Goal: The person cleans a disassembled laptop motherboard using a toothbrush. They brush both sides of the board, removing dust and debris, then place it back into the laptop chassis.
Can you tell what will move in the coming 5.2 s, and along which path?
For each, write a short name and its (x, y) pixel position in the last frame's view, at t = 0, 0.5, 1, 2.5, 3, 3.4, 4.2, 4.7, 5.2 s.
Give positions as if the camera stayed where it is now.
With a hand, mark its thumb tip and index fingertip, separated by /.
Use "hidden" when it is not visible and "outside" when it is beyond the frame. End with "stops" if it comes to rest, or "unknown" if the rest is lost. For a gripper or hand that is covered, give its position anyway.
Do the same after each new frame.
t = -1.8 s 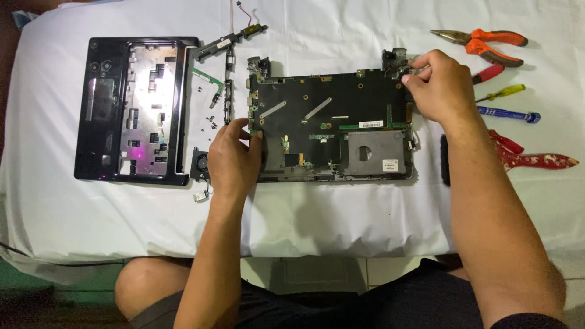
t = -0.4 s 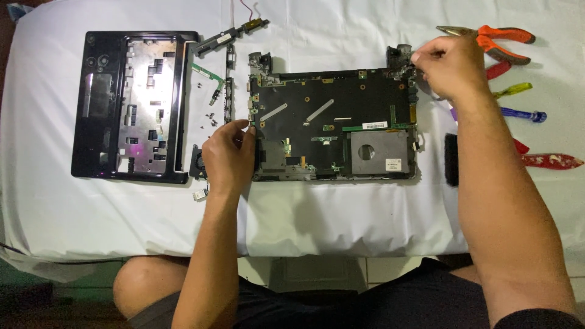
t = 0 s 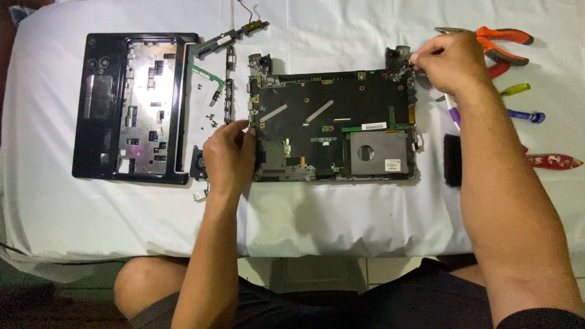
laptop motherboard: (331, 114) (330, 114) (330, 115) (330, 115) (331, 115) (330, 114) (329, 110) (334, 96) (335, 58)
left hand: (250, 131)/(248, 123) (249, 131)/(248, 123) (249, 131)/(248, 123) (250, 131)/(248, 125) (251, 131)/(250, 127) (248, 133)/(251, 123) (247, 127)/(248, 121) (240, 122)/(241, 114) (207, 103)/(205, 77)
right hand: (418, 59)/(413, 59) (411, 56)/(413, 70) (411, 57)/(413, 68) (424, 59)/(409, 67) (402, 61)/(413, 72) (406, 59)/(410, 71) (409, 95)/(418, 89) (426, 83)/(437, 71) (458, 52)/(461, 47)

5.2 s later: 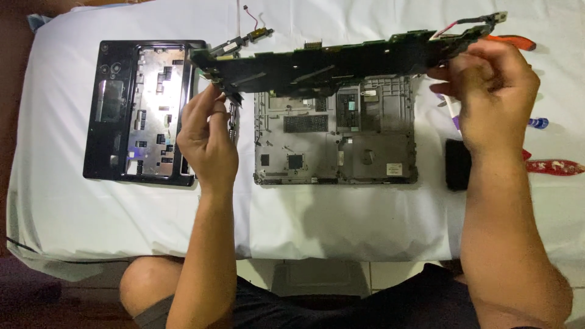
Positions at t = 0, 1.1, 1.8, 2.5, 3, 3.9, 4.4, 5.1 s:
laptop motherboard: (340, 64) (328, 94) (290, 97) (294, 107) (307, 96) (304, 102) (298, 105) (316, 108)
red and black screwdriver: (496, 78) (496, 78) (496, 78) (496, 78) (494, 74) (528, 77) (481, 115) (502, 51)
purple and white toothbrush: (455, 119) (455, 119) (455, 119) (455, 119) (455, 119) (455, 119) (458, 108) (474, 74)
left hand: (215, 107)/(214, 82) (216, 121)/(210, 98) (265, 130)/(260, 154) (278, 136)/(273, 158) (292, 129)/(276, 158) (285, 138)/(288, 143) (282, 140)/(281, 154) (301, 139)/(284, 161)
right hand: (463, 59)/(465, 54) (445, 92)/(456, 59) (428, 107)/(420, 95) (520, 120)/(514, 104) (498, 69)/(503, 67) (515, 79)/(500, 69) (467, 121)/(470, 115) (484, 70)/(487, 46)

